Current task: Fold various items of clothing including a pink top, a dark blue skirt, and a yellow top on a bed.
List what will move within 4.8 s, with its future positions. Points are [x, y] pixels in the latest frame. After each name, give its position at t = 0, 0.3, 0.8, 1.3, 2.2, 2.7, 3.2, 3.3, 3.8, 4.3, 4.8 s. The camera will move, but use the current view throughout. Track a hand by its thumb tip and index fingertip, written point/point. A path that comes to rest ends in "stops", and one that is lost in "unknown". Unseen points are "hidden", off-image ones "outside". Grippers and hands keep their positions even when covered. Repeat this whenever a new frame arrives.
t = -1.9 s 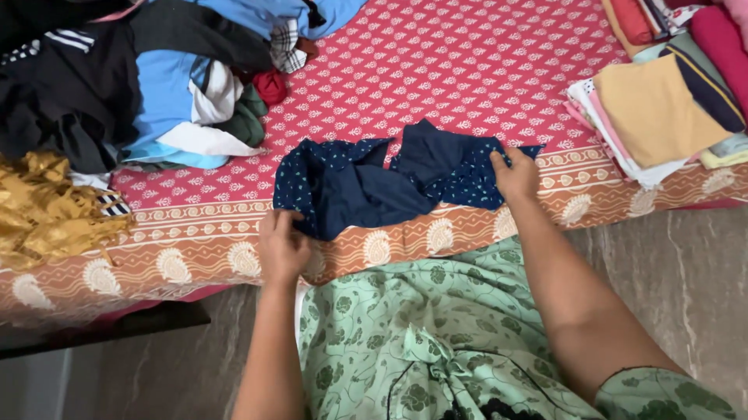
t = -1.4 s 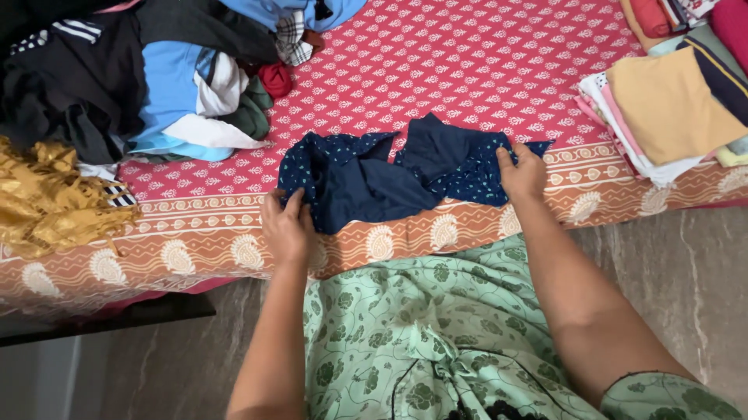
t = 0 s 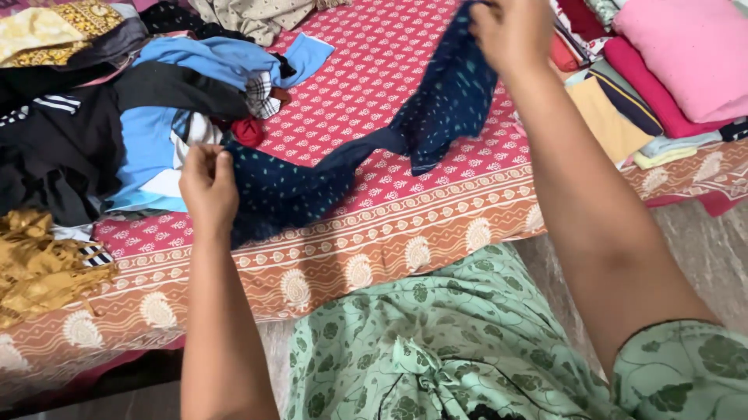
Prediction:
navy blue garment with teal speckles: [356, 152] [355, 154] [347, 168] [357, 144] [377, 145] [383, 204] [389, 213] [391, 216] [390, 176] [378, 158] [388, 137]
left hand: [223, 150]/[222, 154] [216, 158]/[215, 163] [238, 161]/[236, 163] [225, 172]/[226, 175] [264, 138]/[259, 143] [366, 133]/[360, 135] [373, 145]/[374, 144] [372, 143]/[369, 139] [364, 104]/[365, 93] [355, 67]/[350, 58] [296, 82]/[290, 77]
right hand: [476, 13]/[480, 6] [460, 18]/[457, 17] [391, 37]/[379, 19] [476, 13]/[492, 18] [469, 38]/[486, 33] [380, 120]/[380, 116] [389, 138]/[386, 133] [389, 140]/[386, 134] [412, 151]/[415, 123] [397, 201]/[409, 177] [496, 114]/[508, 105]

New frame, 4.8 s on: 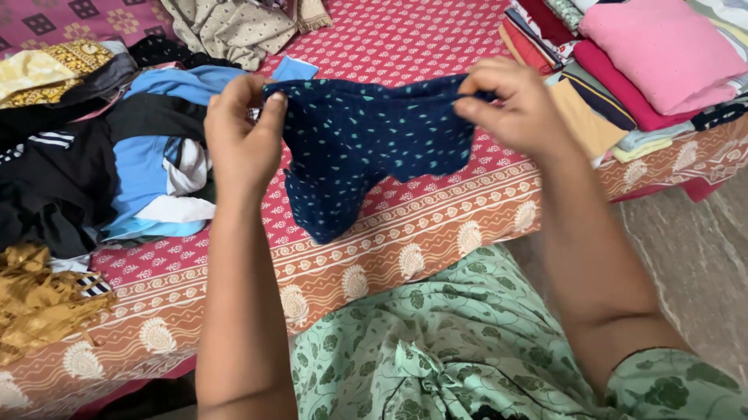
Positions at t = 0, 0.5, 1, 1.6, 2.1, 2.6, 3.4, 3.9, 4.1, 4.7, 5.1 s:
navy blue garment with teal speckles: [362, 138] [373, 145] [347, 134] [367, 191] [352, 189] [343, 185] [347, 187] [342, 191] [341, 191] [357, 217] [365, 205]
left hand: [274, 93]/[267, 89] [298, 92]/[296, 93] [335, 196]/[333, 187] [366, 229]/[352, 216] [371, 237]/[347, 219] [374, 243]/[354, 230] [360, 245]/[348, 215] [349, 261]/[340, 239] [357, 264]/[341, 230] [335, 233]/[333, 229] [355, 214]/[319, 193]
right hand: [459, 110]/[469, 100] [455, 64]/[447, 41] [454, 137]/[453, 134] [460, 212]/[461, 207] [404, 190]/[414, 161] [368, 209]/[356, 196] [404, 215]/[365, 203] [399, 233]/[358, 222] [398, 239]/[364, 221] [385, 222]/[391, 227] [380, 185]/[387, 190]

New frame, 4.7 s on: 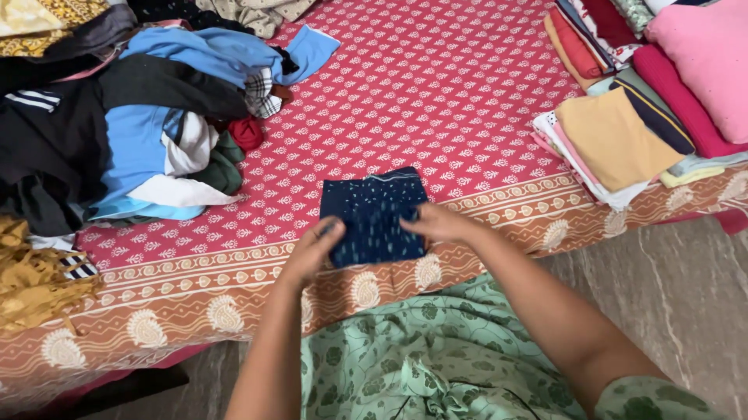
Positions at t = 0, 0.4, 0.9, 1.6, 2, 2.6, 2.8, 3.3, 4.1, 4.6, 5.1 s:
navy blue garment with teal speckles: [373, 218] [382, 205] [377, 204] [376, 205] [379, 204] [453, 205] [451, 208] [451, 208] [446, 204] [448, 200] [482, 186]
left hand: [348, 234]/[346, 227] [372, 216]/[334, 187] [361, 217]/[323, 188] [363, 219]/[310, 201] [365, 220]/[319, 213] [431, 226]/[417, 209] [433, 229]/[416, 209] [428, 227]/[416, 212] [426, 225]/[409, 212] [429, 223]/[413, 204] [419, 191]/[415, 191]
right hand: [402, 228]/[408, 233] [400, 185]/[406, 191] [354, 210]/[366, 182] [395, 200]/[428, 165] [394, 207]/[406, 193] [476, 197]/[479, 184] [491, 198]/[496, 196] [490, 224]/[482, 227] [464, 213]/[461, 209] [476, 194]/[468, 194] [513, 176]/[493, 172]

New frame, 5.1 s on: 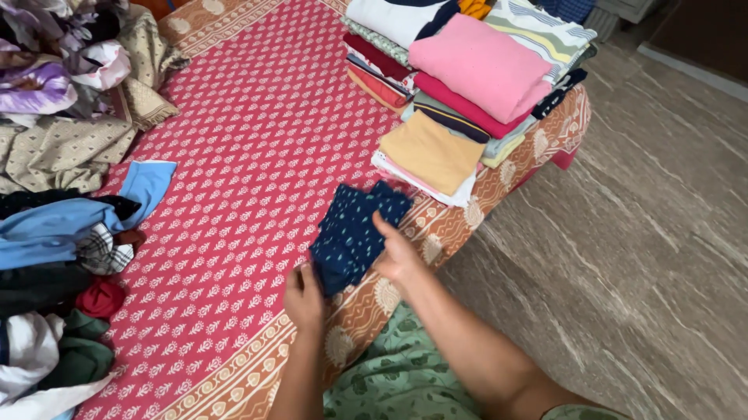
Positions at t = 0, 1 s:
navy blue garment with teal speckles: [356, 233] [359, 112]
left hand: [308, 265]/[308, 264] [333, 261]/[316, 244]
right hand: [375, 213]/[360, 216] [370, 124]/[359, 117]

